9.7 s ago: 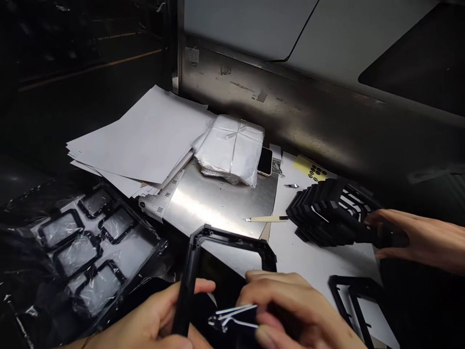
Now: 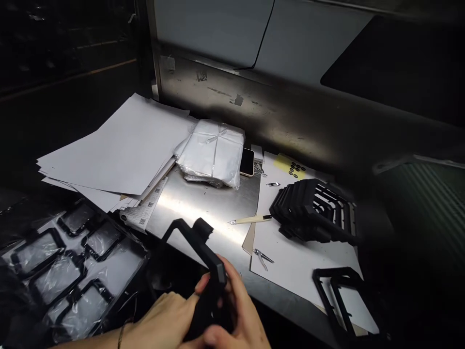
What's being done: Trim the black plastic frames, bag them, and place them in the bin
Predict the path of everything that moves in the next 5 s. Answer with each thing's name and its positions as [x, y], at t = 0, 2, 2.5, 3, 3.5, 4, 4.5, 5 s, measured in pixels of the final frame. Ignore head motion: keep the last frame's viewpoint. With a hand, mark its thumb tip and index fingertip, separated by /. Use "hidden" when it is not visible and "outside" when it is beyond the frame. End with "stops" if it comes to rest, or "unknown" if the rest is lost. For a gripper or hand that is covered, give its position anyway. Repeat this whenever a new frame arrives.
black plastic frame: [185, 281] hidden [176, 297] outside outside outside outside outside
clear plastic bag: hidden [219, 164] [161, 285] [128, 262] [88, 279] [85, 322] [90, 328] [64, 337]
right hand: [223, 315]/[218, 259] [232, 179]/[230, 178] [157, 287]/[172, 282] [149, 231]/[163, 237] [102, 305]/[119, 306] outside outside outside

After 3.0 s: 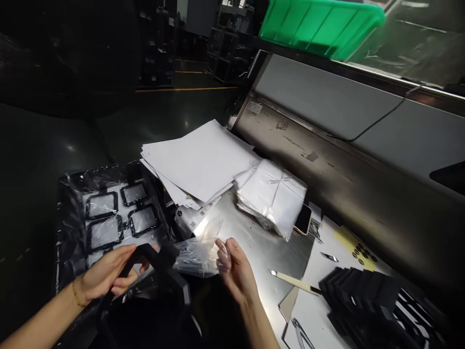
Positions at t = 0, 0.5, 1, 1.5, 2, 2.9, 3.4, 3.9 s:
black plastic frame: [145, 299] [134, 311] [113, 313] [109, 329] [104, 311] [134, 247] [144, 254] [150, 251]
clear plastic bag: [198, 254] [167, 249] [160, 282] [144, 289] [126, 283] [133, 248] [144, 256] [150, 253]
left hand: [144, 246]/[153, 250] [142, 257]/[146, 261] [138, 257]/[144, 257] [119, 260]/[124, 269] [90, 286]/[70, 309] [118, 253]/[124, 253] [127, 248]/[130, 247] [148, 268]/[153, 254]
right hand: [225, 239]/[228, 250] [181, 277]/[189, 286] [110, 298]/[119, 304] [147, 313]/[136, 312] [116, 298]/[110, 301] [139, 260]/[138, 272] [152, 247]/[150, 248] unknown

